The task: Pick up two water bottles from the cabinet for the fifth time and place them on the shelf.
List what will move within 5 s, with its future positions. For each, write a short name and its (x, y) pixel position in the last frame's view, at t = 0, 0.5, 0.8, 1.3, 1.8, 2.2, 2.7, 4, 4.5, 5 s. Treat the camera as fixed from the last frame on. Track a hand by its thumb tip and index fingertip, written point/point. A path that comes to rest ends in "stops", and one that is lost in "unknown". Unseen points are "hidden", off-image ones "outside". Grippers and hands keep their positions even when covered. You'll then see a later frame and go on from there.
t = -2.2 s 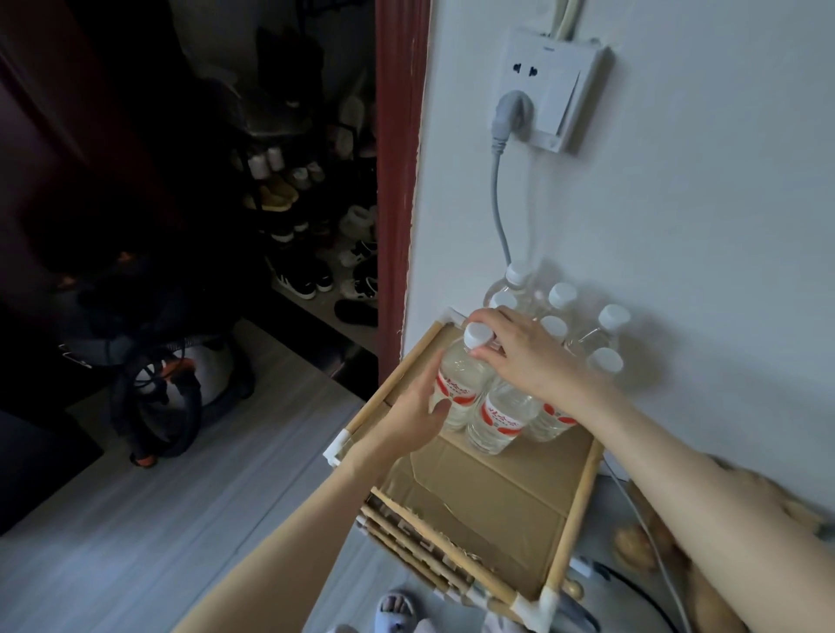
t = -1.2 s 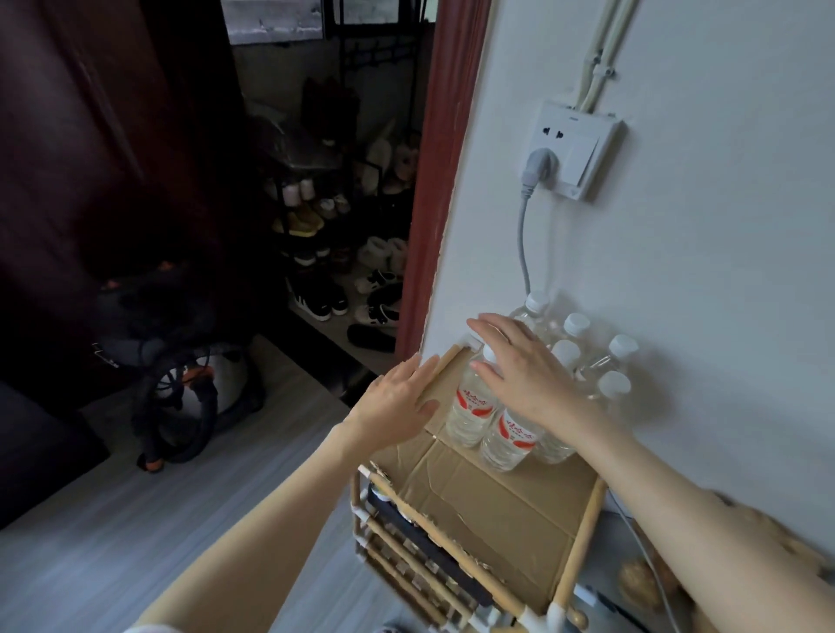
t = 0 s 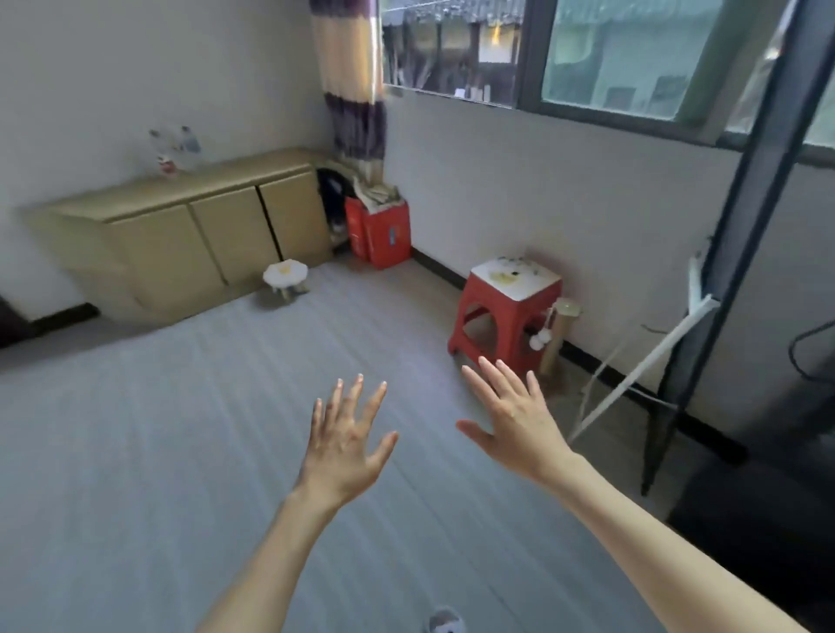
red-capped water bottle: (163, 154) (163, 154) (163, 154) (163, 154) (163, 154) (163, 154) (163, 154) (154, 155) (161, 155) (226, 141)
white-capped water bottle: hidden (176, 151) (176, 151) (176, 151) (176, 151) (176, 151) (176, 151) (170, 152) (191, 162) (244, 150)
left hand: (395, 435)/(381, 390) (224, 301)/(205, 281) (166, 258)/(146, 246) (159, 199)/(146, 188) (154, 167)/(147, 168) (137, 150)/(132, 151) (144, 145)/(140, 152) (145, 139)/(144, 136) (158, 135)/(156, 129) (216, 121)/(218, 115)
right hand: (455, 422)/(465, 365) (278, 279)/(276, 246) (223, 239)/(224, 215) (209, 184)/(211, 167) (194, 161)/(193, 150) (175, 147)/(178, 139) (176, 148)/(180, 144) (161, 132)/(157, 130) (177, 135)/(181, 134) (227, 123)/(234, 119)

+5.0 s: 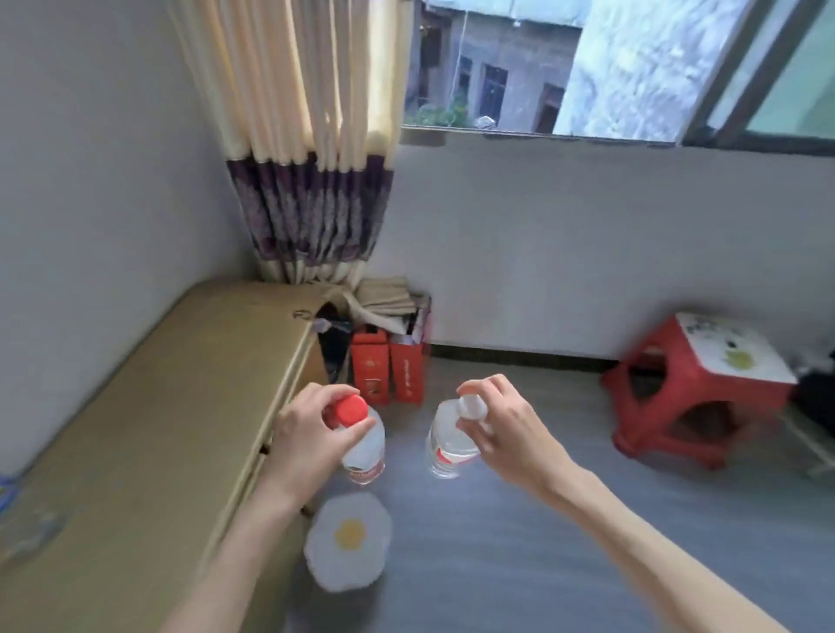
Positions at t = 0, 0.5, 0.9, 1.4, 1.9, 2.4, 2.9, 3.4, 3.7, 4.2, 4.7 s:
red-capped water bottle: (361, 444) (823, 485) outside outside outside outside hidden hidden hidden hidden hidden
white-capped water bottle: (453, 439) outside outside outside outside hidden hidden hidden hidden hidden hidden
left hand: (372, 426)/(362, 399) outside outside outside outside outside unknown
right hand: (459, 416)/(456, 390) outside outside outside unknown

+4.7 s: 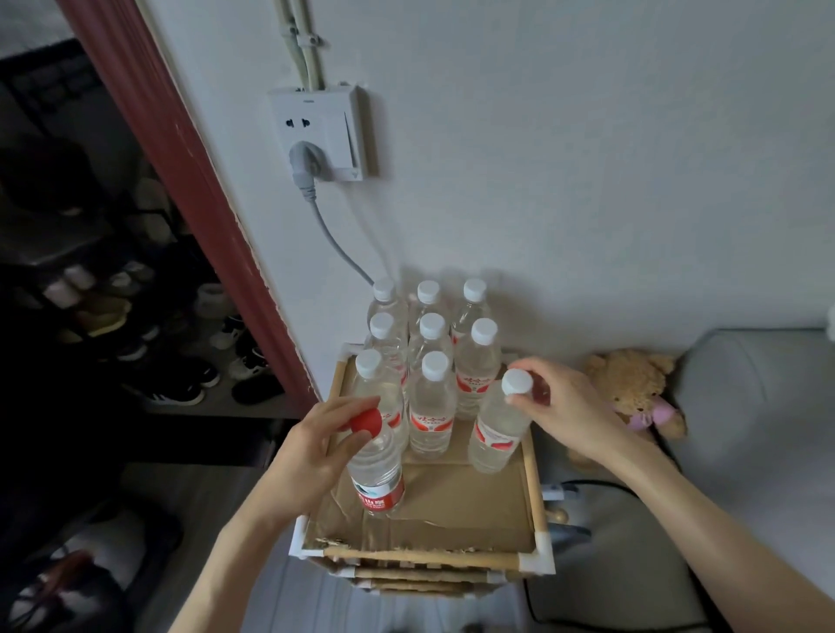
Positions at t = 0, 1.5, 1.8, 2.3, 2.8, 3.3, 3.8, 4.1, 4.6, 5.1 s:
red-capped water bottle: (374, 466) (351, 471) (352, 469) (345, 468) (349, 465) (364, 454) (361, 448) (361, 446) (376, 443) (371, 444)
white-capped water bottle: (500, 426) (497, 424) (483, 416) (477, 415) (480, 415) stops
left hand: (367, 434)/(386, 399) (371, 434)/(356, 412) (366, 424)/(332, 407) (349, 427)/(343, 394) (357, 429)/(350, 393) (382, 405)/(336, 405) (385, 474)/(335, 430) (385, 480)/(357, 443) (398, 477)/(362, 457) (396, 478)/(360, 457)
right hand: (505, 395)/(503, 367) (501, 390)/(506, 367) (490, 382)/(490, 363) (485, 387)/(482, 355) (469, 423)/(497, 381) (458, 432)/(478, 396) (457, 436)/(480, 406) (462, 439)/(483, 412) stops

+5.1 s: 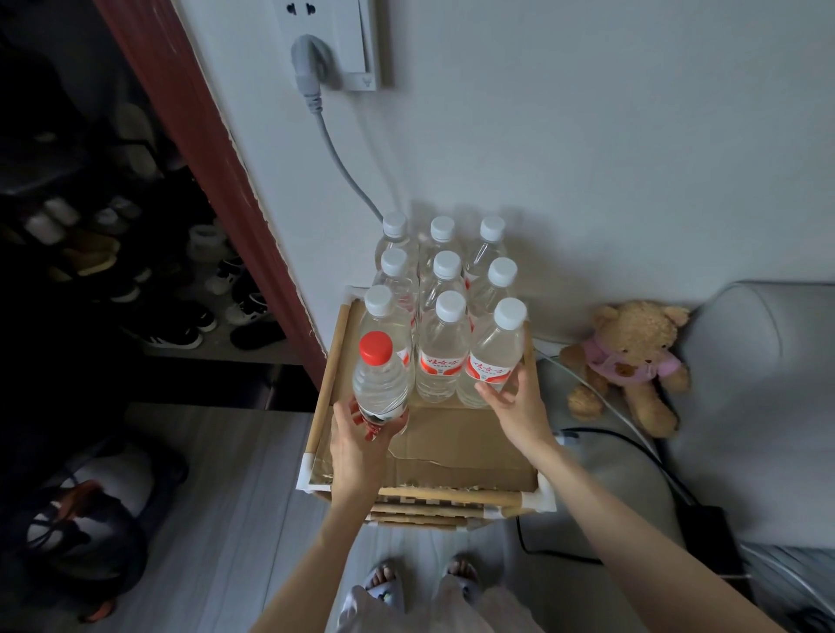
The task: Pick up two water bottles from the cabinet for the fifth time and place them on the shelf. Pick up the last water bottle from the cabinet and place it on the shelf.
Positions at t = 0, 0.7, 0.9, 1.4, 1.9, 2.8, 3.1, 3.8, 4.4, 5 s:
left hand: (405, 419)/(368, 398) (412, 419)/(366, 391) (411, 419)/(365, 389) (411, 421)/(362, 392) (386, 469)/(336, 414) unknown
right hand: (473, 382)/(498, 359) (474, 380)/(499, 358) (472, 377)/(495, 358) (470, 379)/(491, 353) (470, 443)/(486, 400) unknown

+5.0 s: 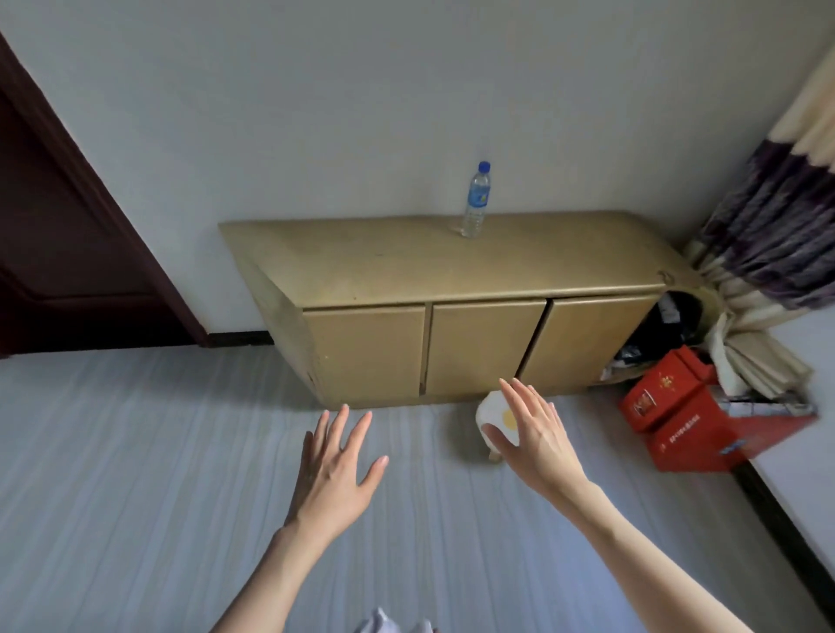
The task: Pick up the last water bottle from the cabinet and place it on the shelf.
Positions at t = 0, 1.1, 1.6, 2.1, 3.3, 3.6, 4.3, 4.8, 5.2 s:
blue-capped water bottle: (476, 200) (476, 200) (481, 188) (480, 224) outside hidden hidden hidden hidden
left hand: (383, 457)/(364, 416) (410, 261)/(403, 242) (416, 273)/(405, 253) (412, 259)/(412, 248) outside unknown
right hand: (487, 421)/(504, 375) (465, 205)/(480, 201) (470, 187)/(485, 184) (476, 216)/(487, 213) outside unknown

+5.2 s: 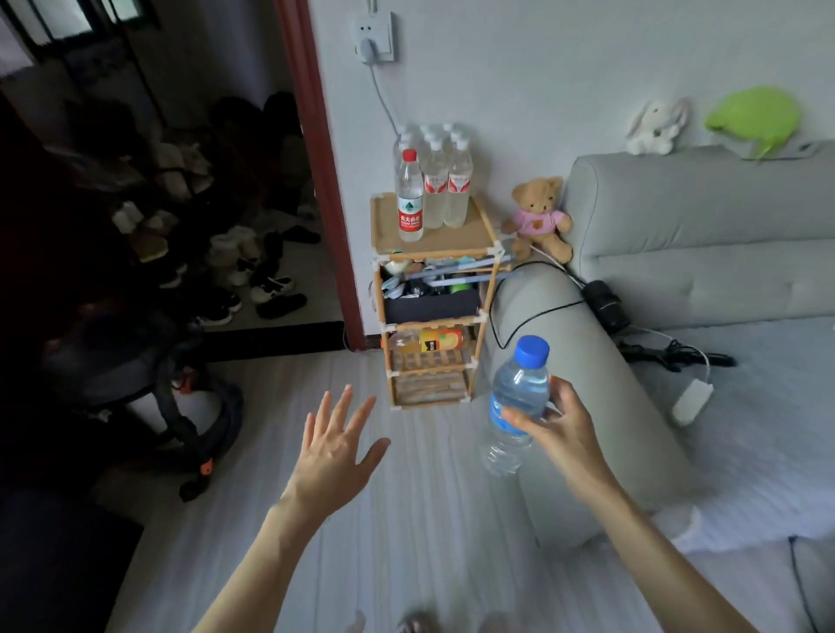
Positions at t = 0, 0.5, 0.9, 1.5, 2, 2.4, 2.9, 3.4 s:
blue-capped water bottle: (517, 406) (498, 258) (466, 190) (441, 186) (438, 187) (439, 191) (438, 197) (438, 202)
left hand: (390, 441)/(369, 386) (422, 284)/(396, 272) (413, 245)/(399, 235) (407, 242)/(399, 256) (407, 244)/(397, 257) (411, 239)/(400, 252) (412, 228)/(401, 232) (408, 242)/(399, 254)
right hand: (500, 414)/(524, 379) (488, 261)/(501, 245) (457, 193)/(468, 181) (432, 188)/(445, 178) (429, 192)/(443, 184) (430, 201)/(444, 188) (431, 214)/(443, 198) (429, 220)/(439, 208)

